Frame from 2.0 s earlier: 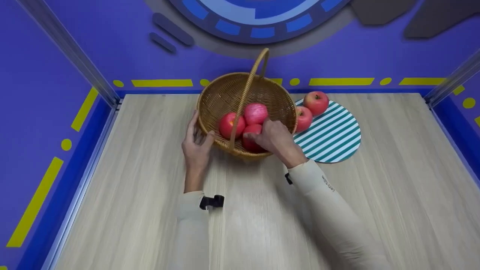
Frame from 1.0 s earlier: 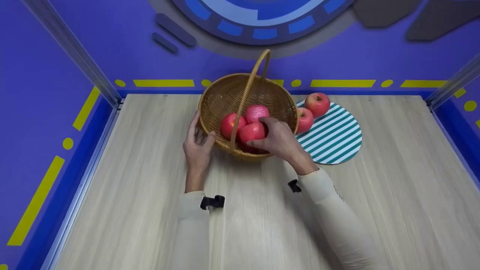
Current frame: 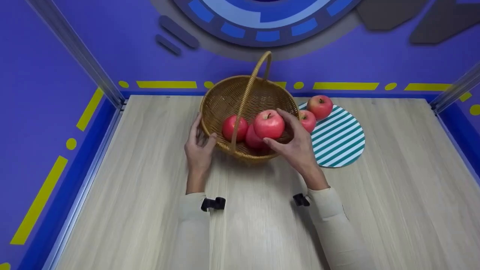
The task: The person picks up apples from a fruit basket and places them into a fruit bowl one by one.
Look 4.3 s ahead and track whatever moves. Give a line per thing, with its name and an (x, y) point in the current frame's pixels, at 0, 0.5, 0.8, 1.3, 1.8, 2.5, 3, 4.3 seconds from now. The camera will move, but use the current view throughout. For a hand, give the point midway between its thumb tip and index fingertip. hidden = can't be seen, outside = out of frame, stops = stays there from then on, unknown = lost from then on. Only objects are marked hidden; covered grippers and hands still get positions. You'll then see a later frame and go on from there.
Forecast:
red apple: (269, 124) (282, 119) (288, 117) (300, 117) (310, 115) (328, 114) (337, 115) (337, 122)
right hand: (273, 127) (288, 123) (293, 122) (305, 118) (313, 118) (332, 118) (340, 118) (341, 126)

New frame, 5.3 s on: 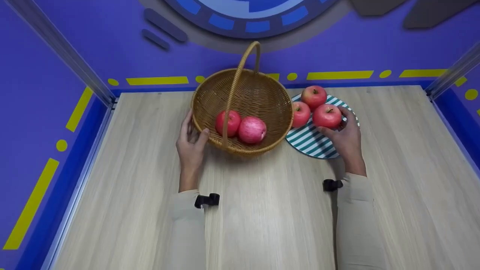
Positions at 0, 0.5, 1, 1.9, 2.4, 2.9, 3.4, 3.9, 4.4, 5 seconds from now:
right hand: (332, 120) (330, 122) (329, 122) (335, 111) (326, 109) (314, 109) (294, 113) (280, 117) (263, 122) (253, 128)

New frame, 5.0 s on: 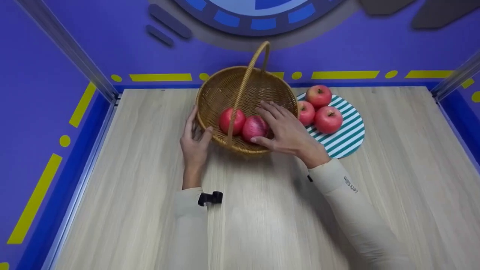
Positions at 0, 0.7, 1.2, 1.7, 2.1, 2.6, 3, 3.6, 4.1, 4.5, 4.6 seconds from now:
pinkish-red apple: (256, 128) (255, 129) (254, 128) (255, 126) (258, 122) (261, 117) (267, 114) (281, 108) (303, 102) (315, 99) (318, 98)
right hand: (257, 127) (254, 128) (253, 130) (254, 126) (257, 124) (265, 121) (271, 118) (285, 115) (307, 107) (321, 104) (323, 103)

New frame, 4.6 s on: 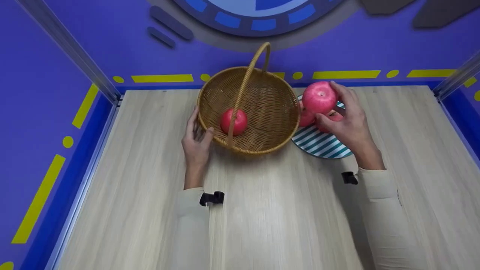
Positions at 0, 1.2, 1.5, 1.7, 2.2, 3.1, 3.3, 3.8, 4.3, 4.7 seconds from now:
pinkish-red apple: (319, 98) (356, 99) (358, 104) (358, 107) (358, 112) stops
right hand: (324, 103) (361, 102) (364, 107) (364, 110) (363, 114) (361, 116) (361, 116) (362, 117) (365, 111) (362, 106)

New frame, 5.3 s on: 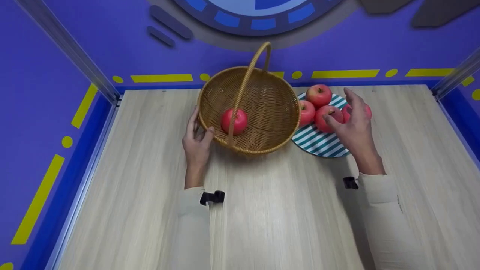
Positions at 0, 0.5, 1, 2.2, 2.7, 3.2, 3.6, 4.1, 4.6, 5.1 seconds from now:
red apple: (235, 121) (235, 121) (235, 121) (235, 121) (235, 121) (253, 136) (253, 136) (253, 128) (254, 124) (264, 122)
right hand: (337, 106) (314, 108) (284, 112) (264, 119) (263, 124) (257, 131) (255, 134) (258, 128) (264, 123) (276, 121)

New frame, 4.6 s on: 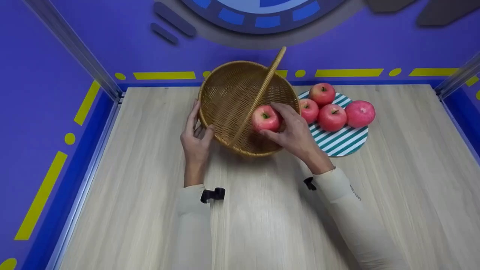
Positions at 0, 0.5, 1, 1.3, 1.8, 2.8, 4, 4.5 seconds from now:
red apple: (265, 120) (277, 117) (295, 115) (308, 115) (324, 119) (346, 127) (346, 138) (345, 139)
right hand: (268, 121) (280, 119) (295, 119) (306, 119) (320, 121) (345, 127) (346, 138) (346, 140)

